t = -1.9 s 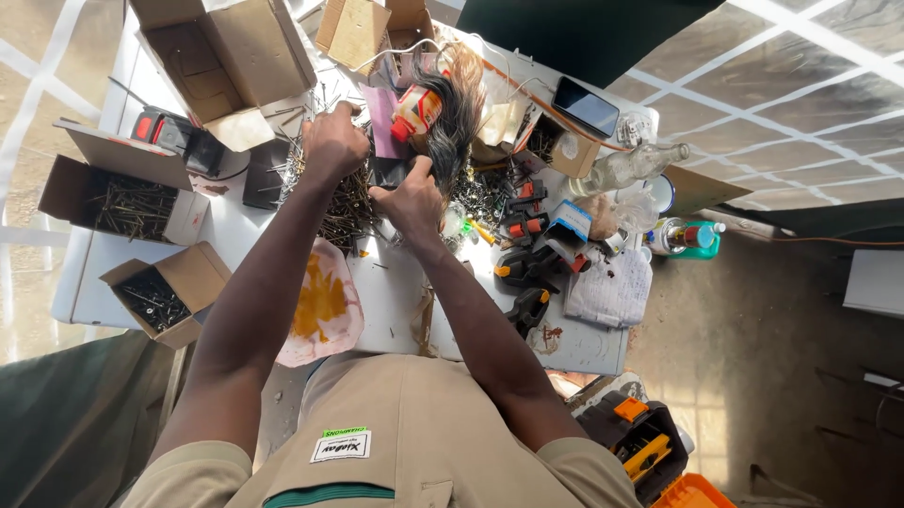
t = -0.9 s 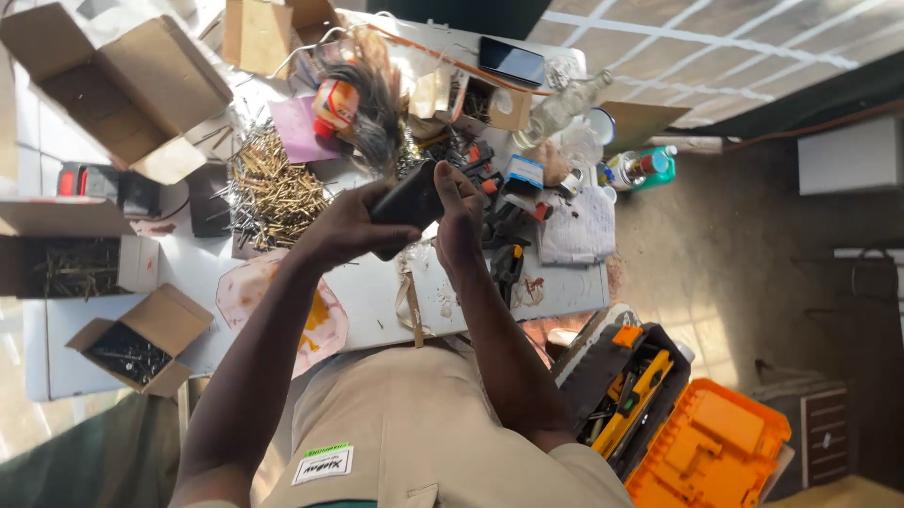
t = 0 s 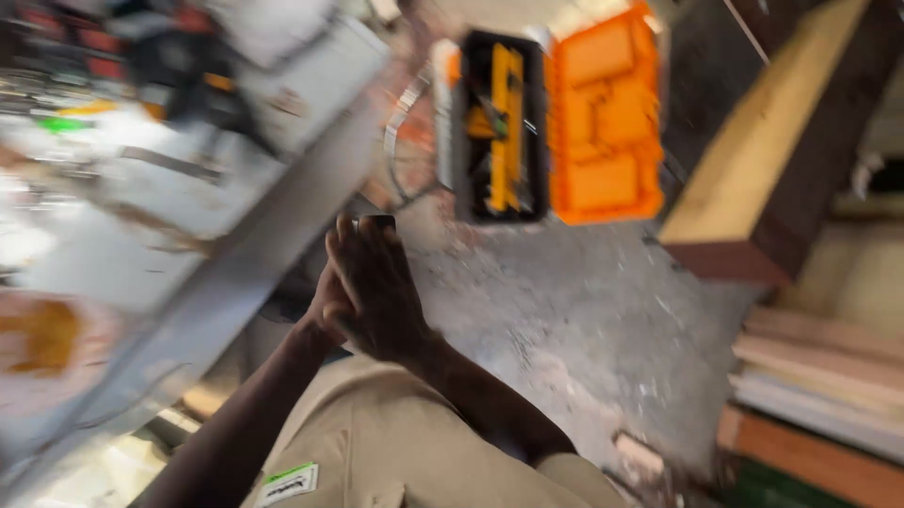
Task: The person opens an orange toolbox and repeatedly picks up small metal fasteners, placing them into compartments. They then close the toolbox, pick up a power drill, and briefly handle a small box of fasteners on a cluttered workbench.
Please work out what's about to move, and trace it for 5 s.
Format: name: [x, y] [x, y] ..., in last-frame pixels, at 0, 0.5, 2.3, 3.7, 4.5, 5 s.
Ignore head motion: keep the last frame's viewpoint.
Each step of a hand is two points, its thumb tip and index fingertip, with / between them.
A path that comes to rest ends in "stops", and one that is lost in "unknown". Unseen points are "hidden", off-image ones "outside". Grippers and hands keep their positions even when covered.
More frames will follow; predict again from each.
black phone-like power bank: [376, 229] [625, 375] outside outside outside outside
left hand: [341, 265]/[386, 236] [629, 354]/[634, 382] unknown
right hand: [329, 312]/[336, 241] [698, 363]/[679, 345] outside outside outside outside

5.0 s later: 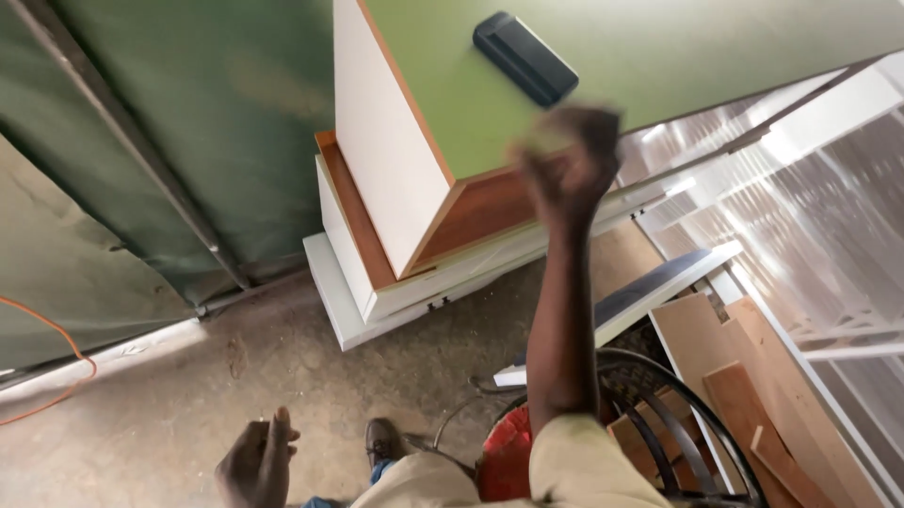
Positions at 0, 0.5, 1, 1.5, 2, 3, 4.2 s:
right hand: [504, 133]/[532, 120] [498, 170]/[518, 160] [172, 343]/[187, 355] outside unknown

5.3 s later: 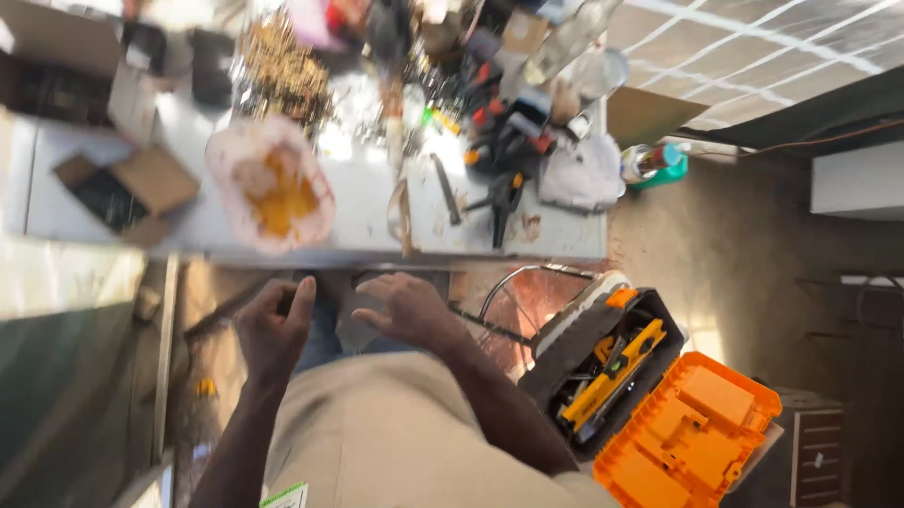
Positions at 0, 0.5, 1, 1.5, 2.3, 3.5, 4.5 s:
black spring clamp with orange tips: [504, 202] [502, 193] [552, 187] [561, 179] [554, 147] [562, 176] [562, 176]
hair whisk with wooden handle: [391, 85] [391, 85] [391, 85] [393, 79] [432, 58] [413, 142] [392, 175]
small white screw box with orange stripes: [511, 25] [511, 25] [511, 25] [511, 25] [511, 25] [496, 19] [381, 67]
left hand: [306, 276]/[306, 296] [416, 203]/[405, 213] [478, 168]/[462, 172] [433, 152]/[420, 137] [428, 144]/[428, 127] [394, 72]/[396, 92] [397, 86]/[356, 49]
right hand: [357, 311]/[363, 288] [488, 184]/[527, 188] [556, 181]/[581, 162] [525, 110]/[553, 97] [546, 120]/[559, 101] [481, 42]/[486, 30] [381, 30]/[381, 34]

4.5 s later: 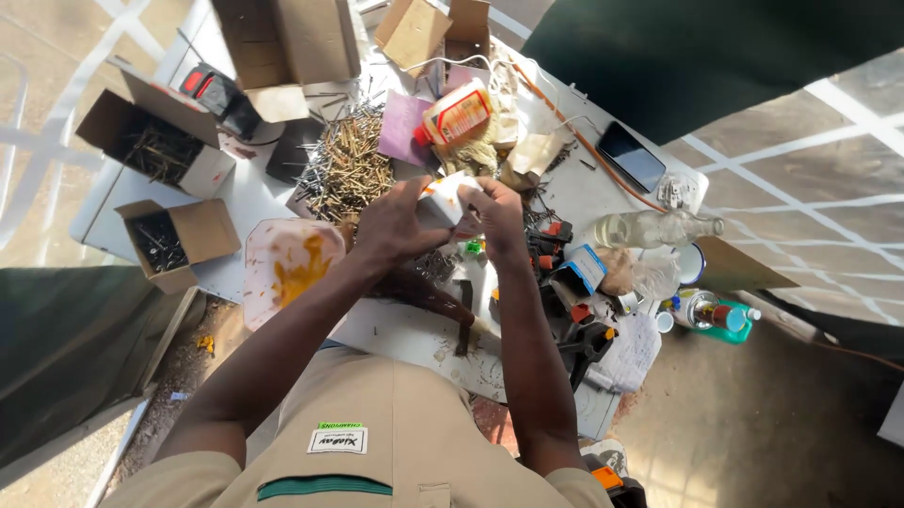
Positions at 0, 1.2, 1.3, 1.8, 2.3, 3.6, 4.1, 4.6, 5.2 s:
small white screw box with orange stripes: [449, 202] [440, 214] [438, 219] [466, 230] [460, 251] stops
clear plastic bag of metal parts: hidden hidden hidden hidden outside outside [258, 24] [293, 107] [293, 107]
left hand: [450, 239]/[429, 187] [426, 256]/[403, 181] [422, 250]/[401, 183] [393, 236]/[378, 184] [137, 99]/[123, 99] [112, 116]/[111, 124] [94, 145]/[94, 152] [71, 72]/[71, 81] [114, 99]/[113, 106]
right hand: [455, 189]/[455, 188] [433, 227]/[434, 223] [427, 236]/[429, 230] [424, 254]/[432, 248] [370, 172]/[384, 164] [332, 25]/[366, 29] [304, 58]/[316, 58] [316, 5]/[338, 6] outside

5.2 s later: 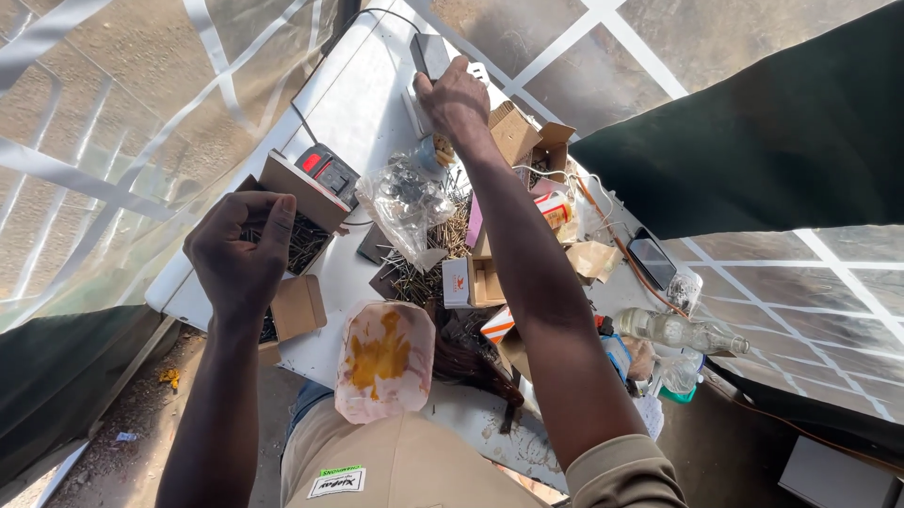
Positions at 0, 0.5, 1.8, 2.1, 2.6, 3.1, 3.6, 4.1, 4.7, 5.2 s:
black power adapter with cord: [431, 58] [385, 13] [870, 353] outside outside outside [531, 353] [464, 285] [467, 277] [487, 292]
drill battery in red and black charger: [329, 174] [329, 174] [313, 9] [325, 66] [453, 228] [412, 200] [401, 349] [412, 335] [409, 343] [424, 353]
small open brown cardboard box: [531, 144] [531, 144] [531, 144] [531, 144] [531, 144] [531, 144] [531, 144] [531, 144] [507, 134] [515, 136]
left hand: [284, 200]/[282, 205] [267, 116]/[252, 108] [336, 21]/outside [333, 52]/outside [467, 241]/[467, 164] [413, 210]/[382, 108] [373, 359]/[397, 237] [398, 335]/[417, 275] [392, 345]/[420, 283] [412, 357]/[437, 295]
right hand: [419, 77]/[452, 77] [386, 30]/[404, 31] [685, 270]/[659, 210] [779, 274]/[719, 204] outside outside/[898, 348] [459, 344]/[458, 294] [475, 319]/[449, 311] [508, 136]/[523, 89] [521, 123]/[520, 108]

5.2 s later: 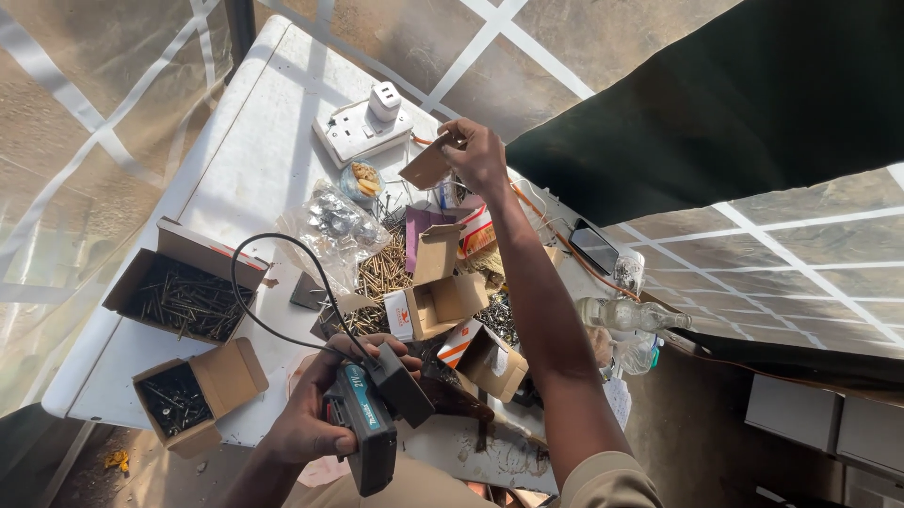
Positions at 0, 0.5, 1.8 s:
black power adapter with cord: [400, 385] [396, 414] [359, 450]
drill battery in red and black charger: [363, 428] [354, 462] [307, 504]
small clear cup of wooden dowels: [363, 182] [356, 174] [431, 346]
left hand: [347, 441]/[370, 359] [331, 482]/[360, 379] [275, 501]/[324, 405]
right hand: [442, 147]/[439, 132] [338, 183]/[369, 199] [411, 376]/[438, 327]

